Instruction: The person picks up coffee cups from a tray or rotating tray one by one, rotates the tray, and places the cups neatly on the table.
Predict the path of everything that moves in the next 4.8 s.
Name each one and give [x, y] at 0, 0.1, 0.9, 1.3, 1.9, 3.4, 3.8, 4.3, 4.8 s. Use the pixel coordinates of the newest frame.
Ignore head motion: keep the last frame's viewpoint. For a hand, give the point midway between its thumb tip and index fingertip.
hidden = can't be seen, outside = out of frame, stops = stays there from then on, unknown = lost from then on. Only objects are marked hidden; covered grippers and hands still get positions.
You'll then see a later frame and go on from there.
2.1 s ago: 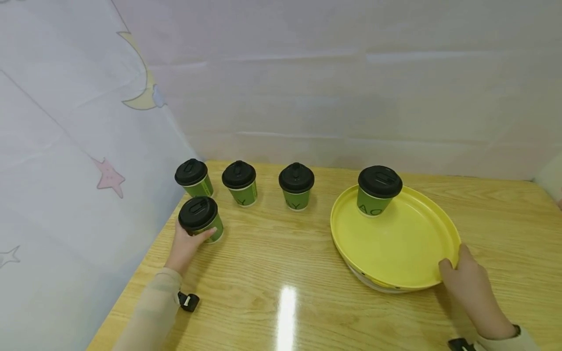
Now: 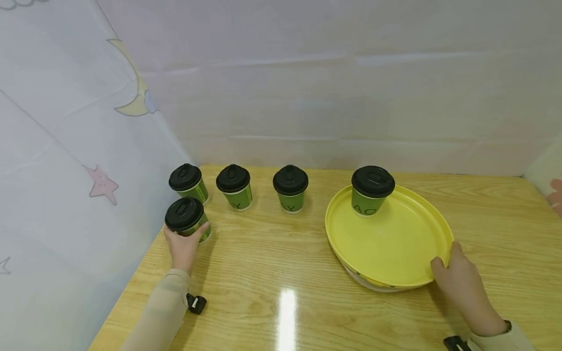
left hand: [190, 220] [190, 221] [192, 222] [193, 220] [190, 224] [214, 243] [233, 237] [253, 233] [270, 228]

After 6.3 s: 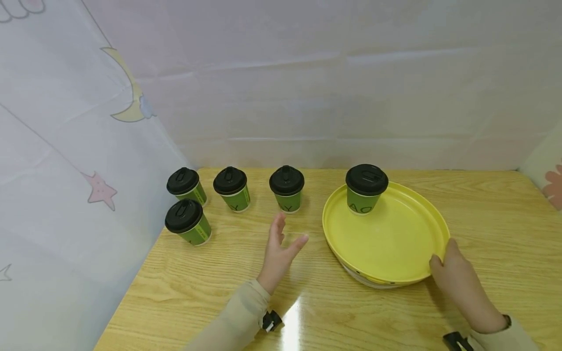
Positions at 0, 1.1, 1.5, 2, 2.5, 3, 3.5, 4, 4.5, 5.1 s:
left hand: [300, 223] [313, 219] [316, 219] unknown
right hand: [452, 248] [450, 254] [453, 254] [453, 248] [454, 243] [457, 242] [458, 238] stops

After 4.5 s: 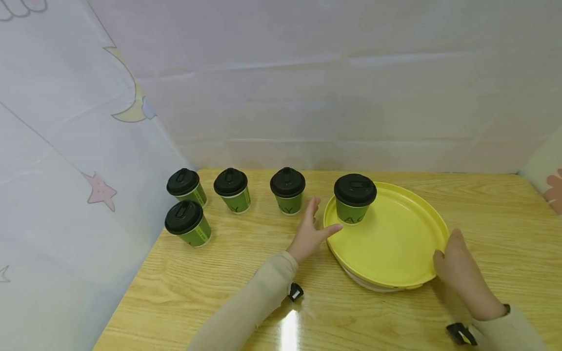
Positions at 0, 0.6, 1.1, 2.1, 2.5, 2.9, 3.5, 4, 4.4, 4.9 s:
green paper coffee cup with black lid: [354, 198] [354, 198] [354, 198] [352, 204] [353, 205] [352, 206] [332, 207] [311, 210] [301, 215] [287, 220]

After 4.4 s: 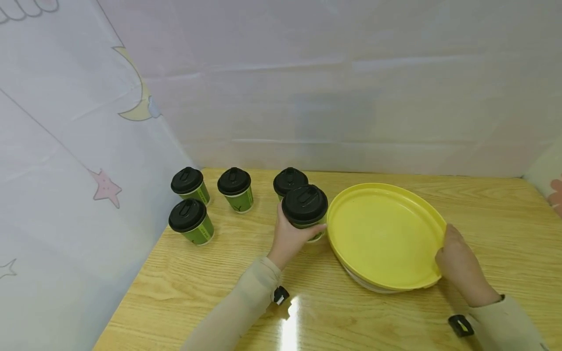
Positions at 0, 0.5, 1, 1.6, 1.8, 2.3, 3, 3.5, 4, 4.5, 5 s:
green paper coffee cup with black lid: [306, 213] [293, 217] [282, 217] [274, 218] [271, 219] [265, 223] [262, 225] stops
left hand: [314, 208] [301, 211] [290, 213] [282, 212] [278, 214] [271, 219] [267, 227] [262, 227] [268, 225] stops

